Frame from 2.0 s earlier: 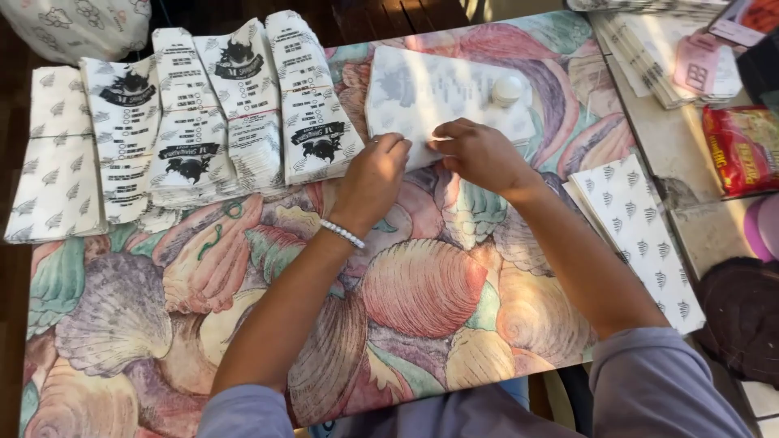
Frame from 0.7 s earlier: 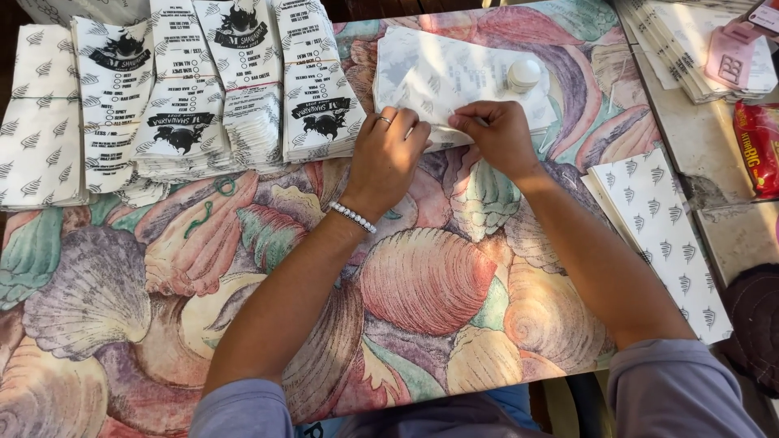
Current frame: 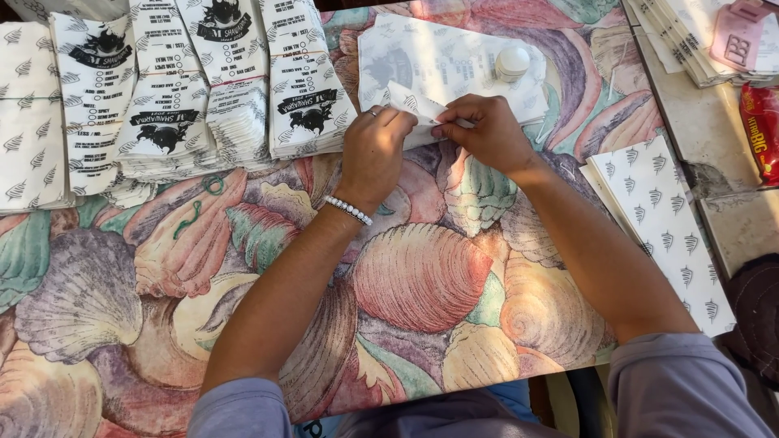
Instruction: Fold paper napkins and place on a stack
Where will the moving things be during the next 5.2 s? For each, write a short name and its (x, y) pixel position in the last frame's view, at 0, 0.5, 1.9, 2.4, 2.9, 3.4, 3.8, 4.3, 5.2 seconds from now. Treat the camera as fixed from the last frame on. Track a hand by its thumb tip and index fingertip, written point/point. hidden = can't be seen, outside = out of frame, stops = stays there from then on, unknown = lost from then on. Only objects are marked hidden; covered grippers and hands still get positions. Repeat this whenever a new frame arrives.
white printed paper wrapper sheet: (441, 73) (439, 76) (390, 165) (387, 172) (396, 174) (403, 176) (402, 165) (402, 169) (383, 194)
left hand: (407, 123)/(415, 122) (382, 83)/(403, 134) (307, 182)/(309, 171) (287, 193)/(293, 190) (298, 195)/(307, 186) (298, 194)/(307, 187) (299, 198)/(308, 180) (297, 197)/(306, 191) (302, 210)/(310, 186)
right hand: (434, 130)/(438, 121) (458, 115)/(465, 60) (472, 175)/(499, 111) (481, 170)/(501, 116) (495, 162)/(529, 109) (491, 172)/(550, 94) (490, 163)/(526, 190) (497, 165)/(529, 195) (412, 145)/(418, 123)

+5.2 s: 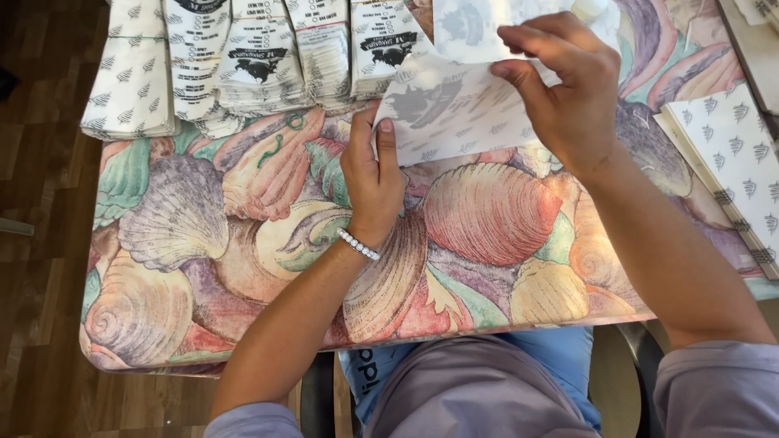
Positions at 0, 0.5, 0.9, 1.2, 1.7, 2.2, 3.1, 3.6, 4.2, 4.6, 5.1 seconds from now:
white printed paper wrapper sheet: (460, 109) (457, 90) (466, 98) (457, 100) (458, 100) (482, 164) (488, 249) stops
left hand: (384, 124)/(388, 108) (362, 111)/(369, 105) (371, 113)/(374, 107) (376, 115)/(382, 113) (377, 116)/(383, 114) (393, 166)/(395, 181) (429, 188)/(434, 184) (417, 181)/(425, 185) (416, 183)/(432, 180) (422, 194)/(428, 192) (396, 179)/(392, 183)
right hand: (494, 57)/(502, 34) (552, 65)/(559, 51) (566, 81)/(569, 78) (551, 77)/(583, 17) (518, 43)/(514, 32) (527, 75)/(524, 88) (486, 185)/(492, 184) (491, 184)/(492, 185) (501, 192)/(473, 179) (500, 193)/(468, 184) (500, 189)/(467, 189)

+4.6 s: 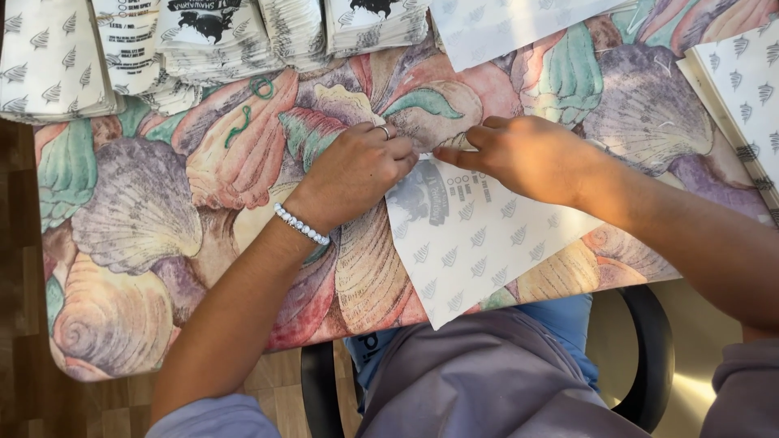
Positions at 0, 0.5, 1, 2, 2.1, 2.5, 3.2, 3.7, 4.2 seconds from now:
left hand: (402, 167)/(409, 165) (370, 155)/(366, 159) (422, 187)/(438, 159) (414, 185)/(436, 147) (416, 187)/(436, 147) (421, 191)/(449, 149) (428, 189)/(460, 150) (428, 192)/(448, 151) (427, 189)/(447, 162)
right hand: (489, 163)/(453, 153) (489, 157)/(452, 159) (511, 144)/(481, 153) (576, 144)/(535, 140) (581, 152)/(522, 139) (563, 152)/(504, 144) (560, 158)/(550, 161) (596, 138)/(572, 134) (561, 174)/(556, 160)

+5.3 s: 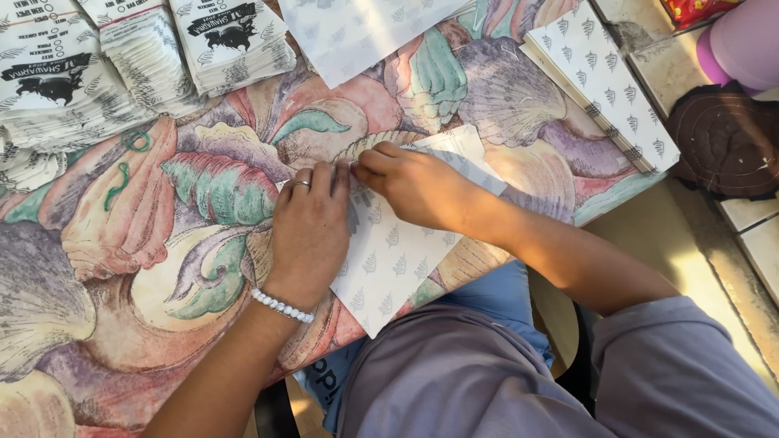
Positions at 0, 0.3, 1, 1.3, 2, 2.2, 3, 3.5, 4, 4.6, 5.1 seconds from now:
white printed paper wrapper sheet: (396, 225) (393, 220) (403, 219) (400, 218) (403, 228) (410, 227) (399, 105) (469, 212) (440, 202) (425, 173) (426, 163)
left hand: (333, 197)/(341, 167) (326, 202)/(331, 179) (339, 199)/(346, 169) (340, 195)/(351, 163) (421, 180)/(410, 138) (419, 176)/(413, 162) (353, 144)/(348, 114) (333, 191)/(323, 150) (332, 205)/(337, 196) (314, 197)/(321, 186) (321, 198)/(321, 184)
right hand: (375, 176)/(366, 177) (477, 150)/(461, 142) (458, 159)/(445, 143) (388, 179)/(372, 174) (478, 163)/(458, 151) (496, 132)/(485, 100) (447, 133)/(455, 69) (455, 163)/(402, 148) (445, 147)/(416, 134) (475, 90)/(483, 20) (481, 86)/(487, 61)

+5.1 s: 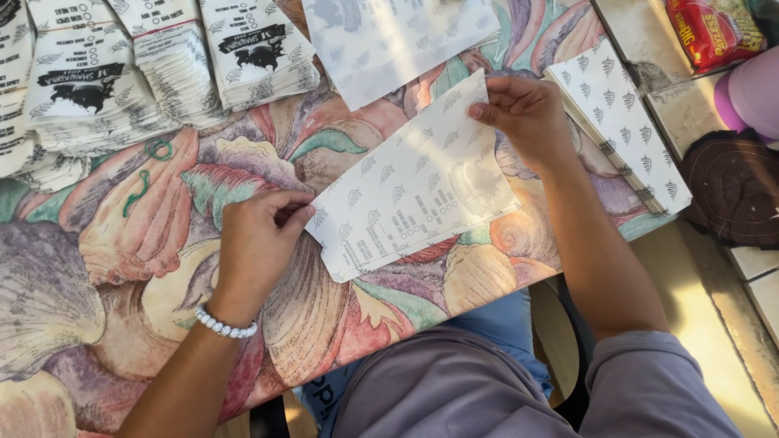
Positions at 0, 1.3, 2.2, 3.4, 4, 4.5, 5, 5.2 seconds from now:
left hand: (312, 210)/(313, 197) (344, 249)/(347, 250) (352, 259)/(359, 252) (346, 247)/(360, 238) (348, 252)/(363, 240) (339, 257)/(359, 233) (348, 262)/(371, 237) (342, 259)/(368, 234)
right hand: (475, 113)/(482, 89) (417, 238)/(417, 225) (415, 236)/(406, 234) (427, 228)/(424, 223) (443, 218)/(444, 212) (482, 206)/(466, 210) (471, 212)/(458, 212) (446, 219)/(428, 217)

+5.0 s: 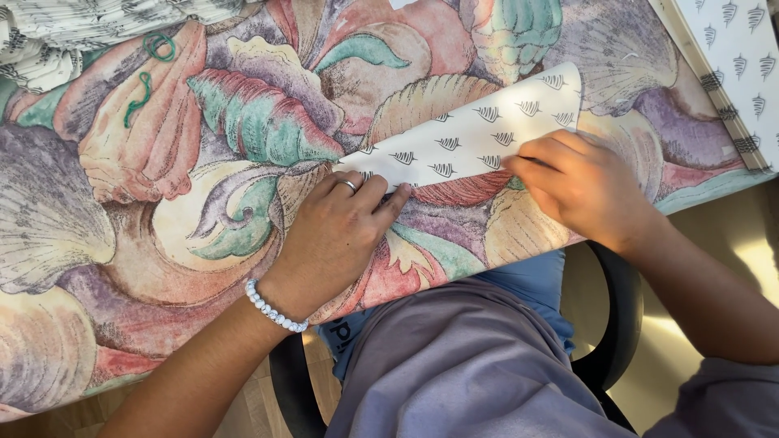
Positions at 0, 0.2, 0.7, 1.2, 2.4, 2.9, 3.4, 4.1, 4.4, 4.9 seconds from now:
white printed paper wrapper sheet: (467, 134) (463, 135) (463, 137) (461, 135) (472, 139) (460, 133) (447, 148) (441, 139) stops
left hand: (376, 215)/(405, 187) (370, 211)/(401, 184) (358, 198)/(381, 166) (358, 202)/(375, 169) (354, 199)/(380, 181) (357, 206)/(374, 189) (352, 220)/(392, 180) (376, 182)/(389, 193) (372, 185)/(389, 188) (379, 196)/(437, 183)
right hand: (526, 165)/(510, 164) (495, 173)/(474, 168) (510, 170)/(500, 168) (479, 182)/(464, 173) (515, 170)/(498, 170) (453, 168)/(420, 145) (510, 117)/(531, 164) (525, 159)/(506, 167) (537, 160)/(517, 166) (510, 179)/(491, 173)

